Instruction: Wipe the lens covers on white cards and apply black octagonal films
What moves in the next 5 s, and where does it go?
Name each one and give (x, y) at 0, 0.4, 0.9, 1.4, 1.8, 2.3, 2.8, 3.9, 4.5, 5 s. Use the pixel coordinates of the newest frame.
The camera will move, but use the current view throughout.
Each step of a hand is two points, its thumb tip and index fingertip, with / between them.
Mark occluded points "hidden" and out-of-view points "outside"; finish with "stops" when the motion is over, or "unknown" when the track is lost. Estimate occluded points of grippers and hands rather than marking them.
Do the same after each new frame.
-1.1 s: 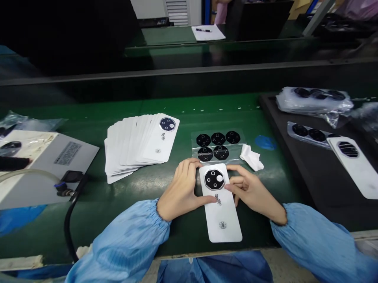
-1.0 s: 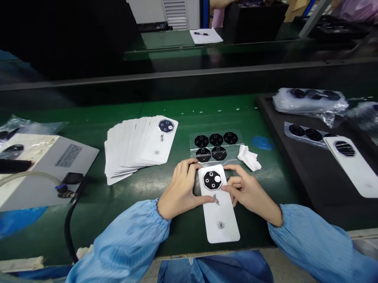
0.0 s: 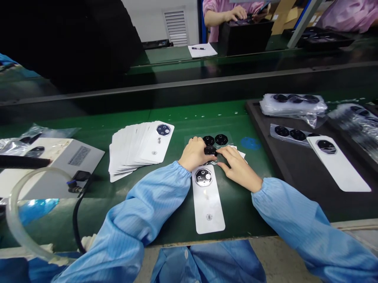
black octagonal film: (210, 150) (213, 150) (201, 147) (177, 145) (188, 165) (198, 172) stops
left hand: (212, 152)/(205, 147) (215, 154)/(211, 146) (208, 150)/(204, 135) (171, 141)/(179, 136) (190, 176)/(190, 156) (201, 184)/(200, 165) (201, 185)/(202, 165) stops
right hand: (220, 161)/(213, 153) (220, 162)/(214, 154) (222, 159)/(221, 143) (220, 160)/(217, 149) (214, 183)/(211, 162) (210, 191)/(208, 162) (209, 192)/(207, 163) (208, 191)/(206, 163) (208, 192)/(207, 165) (209, 193)/(207, 175)

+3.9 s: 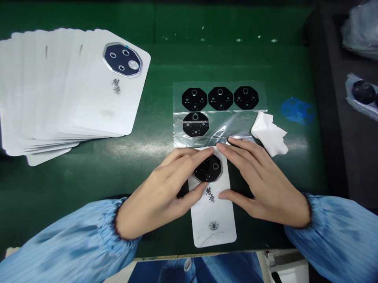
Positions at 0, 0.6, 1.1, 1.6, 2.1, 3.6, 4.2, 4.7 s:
white card with octagonal lens cover: (211, 197) (211, 197) (211, 197) (211, 197) (211, 197) (211, 197) (211, 197) (216, 218)
black octagonal film: (208, 167) (208, 167) (207, 167) (207, 166) (207, 167) (207, 167) (201, 163) (215, 187)
left hand: (205, 182)/(213, 149) (205, 182)/(213, 147) (204, 179)/(211, 145) (201, 177)/(211, 143) (199, 178)/(210, 142) (202, 179)/(205, 133) (201, 179)/(201, 142) (215, 212)/(218, 169)
right hand: (217, 193)/(218, 146) (217, 194)/(218, 149) (218, 194)/(216, 164) (219, 192)/(215, 169) (220, 191)/(214, 170) (220, 190)/(213, 170) (206, 186)/(199, 179) (227, 200)/(226, 169)

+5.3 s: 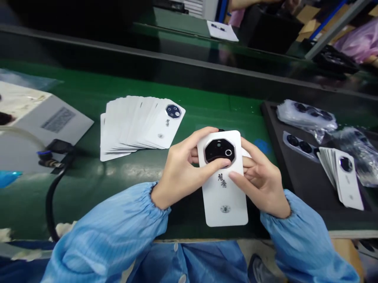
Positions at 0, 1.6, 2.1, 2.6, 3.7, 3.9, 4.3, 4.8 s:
white card with octagonal lens cover: (223, 179) hidden (319, 184) stops
black octagonal film: (220, 152) hidden hidden (308, 163) stops
white card with octagonal lens cover: (165, 124) (165, 124) (165, 124) (166, 127) (209, 202) (208, 203) (207, 203) (210, 189)
left hand: (228, 162)/(219, 134) (211, 158)/(211, 156) (209, 156)/(207, 152) (172, 129)/(165, 120) (212, 175)/(210, 167) (215, 166)/(211, 162) (215, 169)/(212, 164) (213, 165)/(210, 163)

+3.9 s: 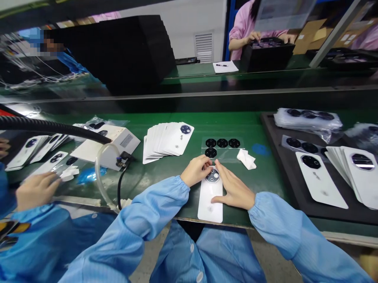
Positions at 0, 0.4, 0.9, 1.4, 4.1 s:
white card with octagonal lens cover: (211, 195) (211, 195) (216, 187) (216, 192) (200, 233)

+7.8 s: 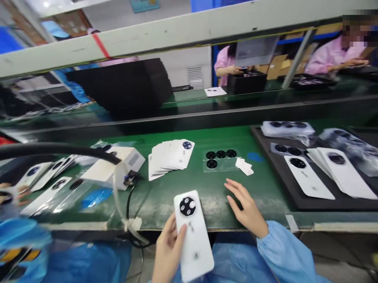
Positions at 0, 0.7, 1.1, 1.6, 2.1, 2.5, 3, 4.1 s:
white card with octagonal lens cover: (193, 235) (210, 199) stops
black octagonal film: (212, 164) (212, 164) (212, 163) (215, 161) (215, 160) (215, 162) (193, 154) (197, 159)
left hand: (192, 216)/(187, 203) (211, 169)/(207, 165) (214, 162)/(208, 159) (218, 164)/(213, 159) (219, 164)/(215, 159) (218, 164)/(216, 159) (192, 151)/(195, 148) (197, 159)/(199, 155)
right hand: (232, 196)/(225, 185) (218, 170)/(215, 157) (216, 176)/(215, 155) (216, 176)/(217, 154) (216, 175)/(216, 154) (216, 175)/(216, 154) (216, 173)/(215, 158) (229, 166)/(225, 159)

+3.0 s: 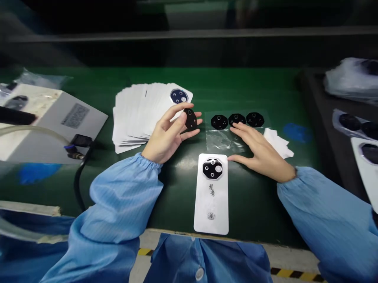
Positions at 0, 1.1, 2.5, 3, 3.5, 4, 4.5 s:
black octagonal film: (190, 119) (195, 130) (200, 148) (200, 153) stops
white wiping cloth: (278, 143) (275, 146) (242, 186) (235, 178) (236, 176) (245, 185) (255, 179)
left hand: (187, 112)/(195, 106) (196, 131)/(202, 123) (206, 153)/(208, 143) (206, 155)/(208, 144) (207, 156)/(208, 144) stops
right hand: (228, 156)/(229, 128) (253, 147)/(250, 134) (235, 182)/(221, 176) (228, 183)/(212, 176) (232, 185)/(212, 176) (231, 181)/(222, 178) (240, 166)/(239, 166)

